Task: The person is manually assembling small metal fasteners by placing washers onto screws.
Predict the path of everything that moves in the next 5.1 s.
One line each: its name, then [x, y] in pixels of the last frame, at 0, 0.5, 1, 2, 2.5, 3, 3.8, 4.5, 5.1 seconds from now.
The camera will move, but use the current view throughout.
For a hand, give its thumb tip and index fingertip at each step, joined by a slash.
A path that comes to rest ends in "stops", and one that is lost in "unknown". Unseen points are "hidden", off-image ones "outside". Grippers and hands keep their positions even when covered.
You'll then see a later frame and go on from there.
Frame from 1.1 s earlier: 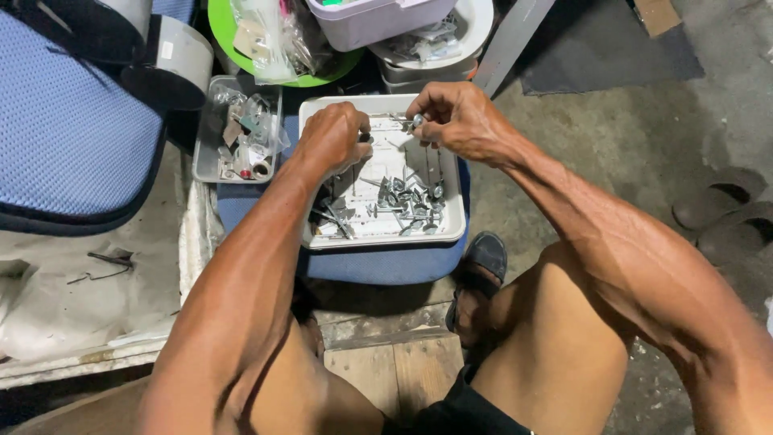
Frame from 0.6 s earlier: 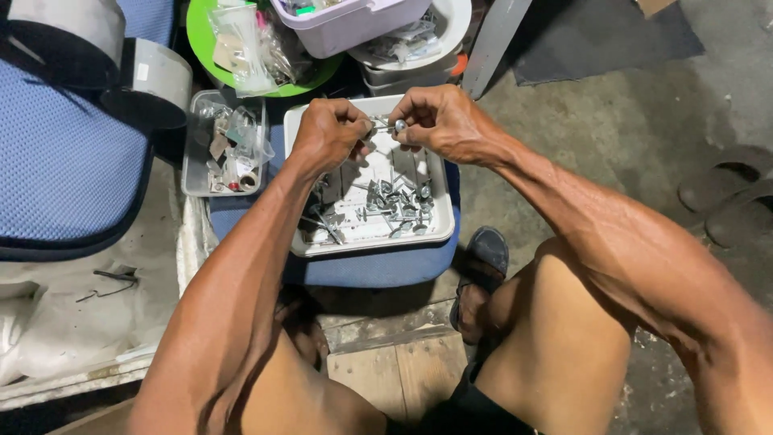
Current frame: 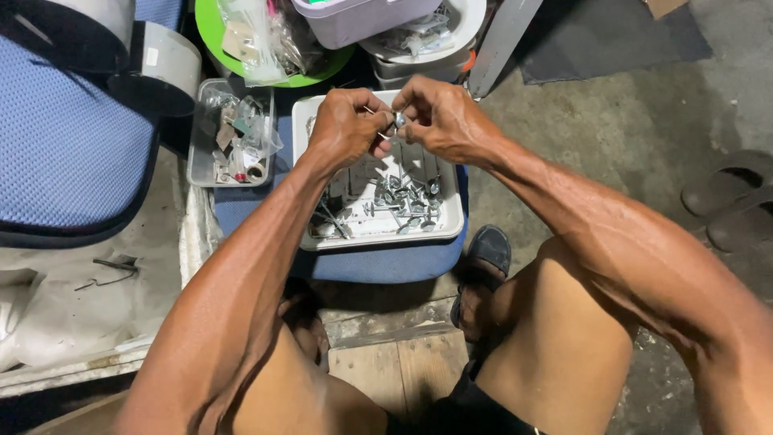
metal screw with round washer head: [399, 121] [393, 139] [374, 140] [387, 131] [389, 127] [387, 129] [368, 130] stops
thin metal screw: [380, 134] [370, 133] [359, 132] [362, 109] [367, 111] hidden hidden [333, 139] [346, 165]
left hand: [392, 112]/[389, 120] [346, 171]/[331, 166] [357, 128]/[358, 126] [360, 116]/[357, 101] [363, 111]/[363, 102] [380, 130]/[383, 125] [309, 169]/[316, 164] [342, 155]/[350, 159] [349, 186]/[356, 184]
right hand: [402, 129]/[399, 111] [397, 111]/[399, 99] [373, 153]/[376, 130] [390, 137]/[387, 127] [392, 130]/[391, 127] [394, 130]/[404, 132] [418, 162]/[413, 157] [400, 190]/[392, 176] [426, 212]/[428, 207]

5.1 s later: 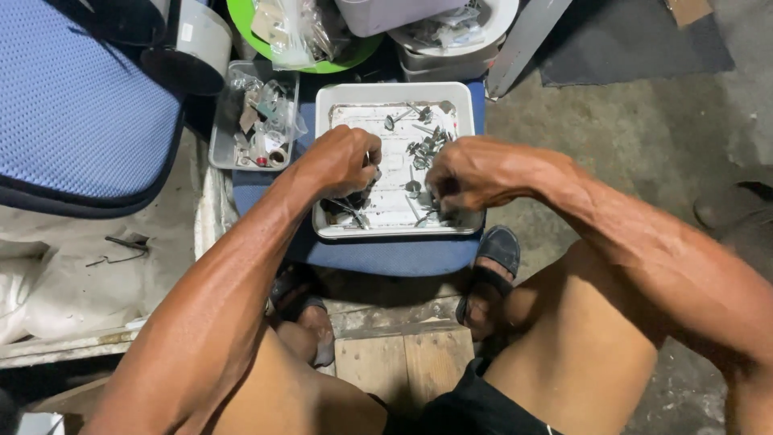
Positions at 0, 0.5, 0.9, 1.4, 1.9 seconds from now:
thin metal screw: [367, 156] [378, 156] [387, 155] [399, 155] hidden
silver screw with washer: hidden hidden [443, 156] [447, 138] [433, 126]
left hand: [369, 177]/[375, 175] [373, 189]/[373, 183] [418, 160]/[416, 149] [419, 158]/[416, 167] [433, 126]/[424, 127]
right hand: [446, 207]/[447, 202] [461, 221]/[464, 209] [459, 166]/[456, 162] [453, 149]/[442, 127] [437, 131]/[437, 116]

